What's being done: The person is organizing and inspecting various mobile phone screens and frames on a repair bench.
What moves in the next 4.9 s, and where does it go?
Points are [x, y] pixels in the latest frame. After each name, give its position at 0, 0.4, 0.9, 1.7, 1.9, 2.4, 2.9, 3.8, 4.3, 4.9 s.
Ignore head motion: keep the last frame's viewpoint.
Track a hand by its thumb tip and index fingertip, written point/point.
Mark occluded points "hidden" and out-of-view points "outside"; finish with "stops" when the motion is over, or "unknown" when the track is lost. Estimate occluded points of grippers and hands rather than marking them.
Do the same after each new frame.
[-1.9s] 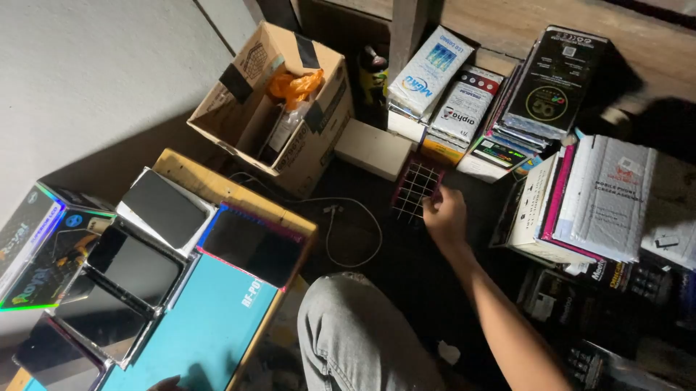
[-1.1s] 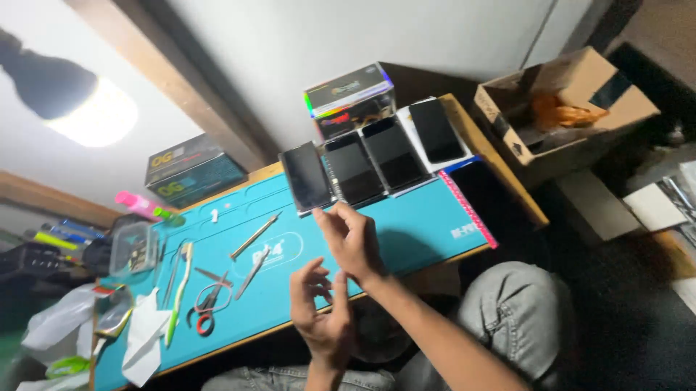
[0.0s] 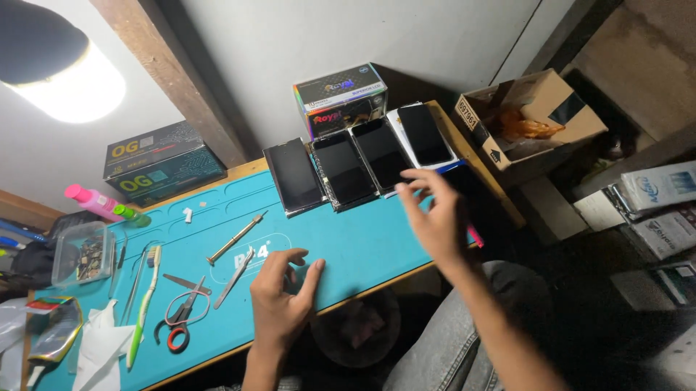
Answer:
opened phone with orange flex cable: [476, 198] [467, 192] [468, 192] [424, 206] [367, 222] [332, 246] [320, 279] [290, 253] stops
blue and purple screen protector packet: hidden hidden hidden [471, 202] [471, 202] [471, 202] [471, 202] [466, 196] [469, 202] [491, 200]
left hand: [320, 263]/[309, 260] [317, 261]/[309, 255] [314, 259]/[307, 256] [312, 260]/[303, 261] [308, 259]/[300, 261] [308, 255]/[297, 244] [280, 251]/[286, 259] [274, 265]/[278, 254] stops
right hand: [399, 188]/[402, 176] [462, 205]/[485, 183] [456, 210]/[486, 184] [430, 177]/[390, 196] [378, 192]/[331, 210] [339, 217]/[317, 229] [303, 273]/[286, 278] [452, 205]/[477, 175] [454, 225]/[489, 177] [481, 206]/[485, 194]

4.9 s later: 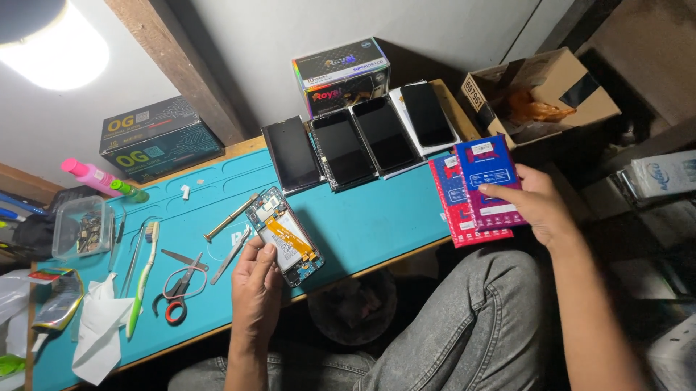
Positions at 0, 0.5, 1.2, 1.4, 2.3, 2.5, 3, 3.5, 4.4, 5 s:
opened phone with orange flex cable: [284, 236] [286, 237] [305, 213] [340, 197] [341, 197] [333, 196] [297, 233] [227, 264] [314, 247] [307, 251]
blue and purple screen protector packet: [492, 182] [472, 178] [601, 260] [643, 350] outside outside hidden hidden hidden hidden
red and blue screen protector packet: [459, 203] [459, 203] [459, 203] [459, 203] [459, 203] [459, 203] [459, 203] [347, 246] [312, 246] [307, 248]
left hand: [271, 246]/[276, 236] [272, 247]/[277, 238] [300, 225]/[295, 216] [339, 210]/[334, 208] [338, 224]/[342, 244] [337, 214]/[333, 235] [288, 247]/[283, 237] [205, 280]/[208, 270] [297, 250]/[292, 247] [270, 260]/[272, 261]
right hand: [481, 188]/[486, 176] [468, 177]/[473, 169] [622, 261]/[625, 249] [672, 355]/[667, 346] outside outside [413, 255]/[433, 216] [350, 238]/[353, 217] [330, 237]/[319, 226] [339, 219]/[331, 217]

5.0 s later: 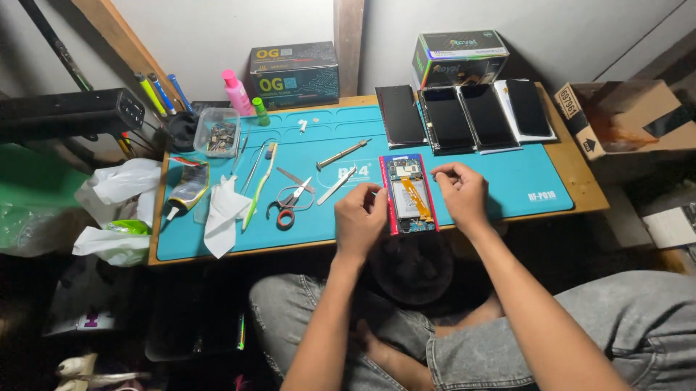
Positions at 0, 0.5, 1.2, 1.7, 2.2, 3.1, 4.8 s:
stack of screen protector packets: hidden hidden hidden hidden hidden outside [595, 166]
left hand: [385, 191]/[384, 194] [411, 210]/[389, 184] [431, 226]/[407, 168] [432, 224]/[406, 169] [397, 212]/[382, 180] [681, 295]/[669, 268] unknown
right hand: [440, 177]/[433, 173] [446, 170]/[438, 166] [442, 199]/[437, 174] [439, 198]/[433, 173] [508, 166]/[495, 160] outside [594, 174]/[573, 171]

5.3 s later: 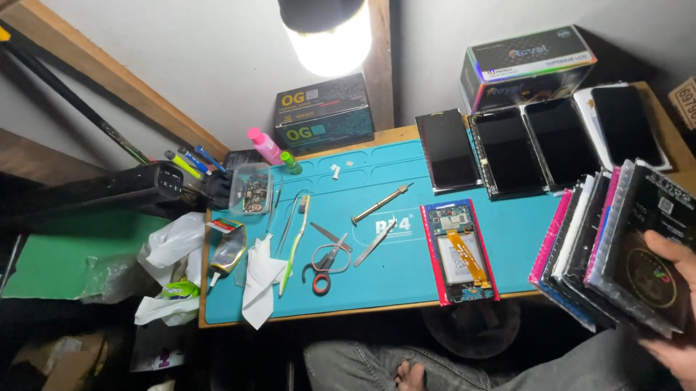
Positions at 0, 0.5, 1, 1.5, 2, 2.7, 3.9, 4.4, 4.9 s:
opened phone with orange flex cable: [460, 253] [460, 253] [458, 240] [508, 242] [515, 246] [533, 257] [533, 257] [533, 257] hidden
red and blue screen protector packet: [459, 251] [459, 251] [456, 237] [503, 240] [514, 247] [542, 266] hidden hidden hidden
stack of screen protector packets: [620, 248] [594, 259] [676, 260] [688, 257] [512, 260] [443, 216] [456, 221] [434, 214] [424, 218]
right hand: [628, 307]/[650, 231] [648, 235]/[596, 233] outside/[685, 220] outside [553, 235]/[497, 233] [476, 282]/[445, 272] [446, 223]/[470, 153] [424, 254]/[412, 218] [424, 259]/[422, 220]

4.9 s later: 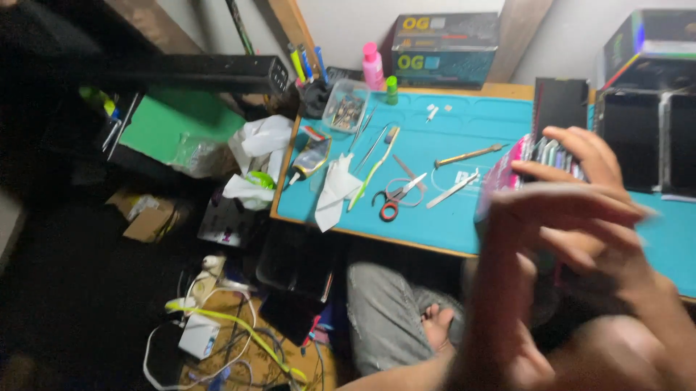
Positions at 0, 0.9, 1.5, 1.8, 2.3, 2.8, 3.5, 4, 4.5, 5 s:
stack of screen protector packets: [533, 174] [551, 176] [529, 175] [528, 177] [540, 178] [536, 174] [535, 177] [535, 177] [539, 175] [543, 176]
left hand: [574, 275]/[566, 199] [515, 166]/[510, 146] [444, 308]/[430, 304] [465, 328]/[445, 319] [529, 195]/[526, 177] [505, 174]/[504, 150] [529, 179]/[502, 140] [508, 174]/[494, 143] [534, 177]/[498, 133] [546, 181]/[503, 131]
right hand: [516, 213]/[530, 175] [520, 206]/[534, 161] [510, 203]/[527, 160] [510, 204]/[526, 161] [514, 204]/[529, 162] [513, 205]/[525, 165] [509, 209]/[526, 162] [512, 210]/[529, 163] [519, 211]/[539, 150] [524, 214]/[542, 146]

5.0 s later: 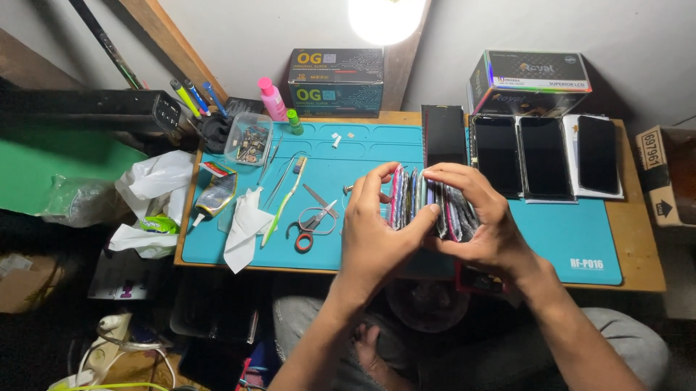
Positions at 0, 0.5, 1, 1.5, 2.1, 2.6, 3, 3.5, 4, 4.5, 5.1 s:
left hand: [433, 209]/[394, 163] [423, 208]/[388, 163] [436, 212]/[394, 162] [436, 213]/[396, 162] [430, 211]/[402, 165] [425, 211]/[408, 168] [412, 206]/[398, 168] [416, 207]/[402, 174] [409, 209]/[394, 175] [417, 213]/[396, 175] [447, 211]/[400, 157]
right hand: [421, 239]/[427, 177] [424, 242]/[431, 179] [438, 236]/[444, 194] [442, 235]/[459, 196] [427, 241]/[446, 194] [431, 236]/[430, 194] [434, 233]/[431, 197] [435, 235]/[426, 198] [436, 234]/[427, 198] [433, 236]/[428, 193] [428, 241]/[439, 176]

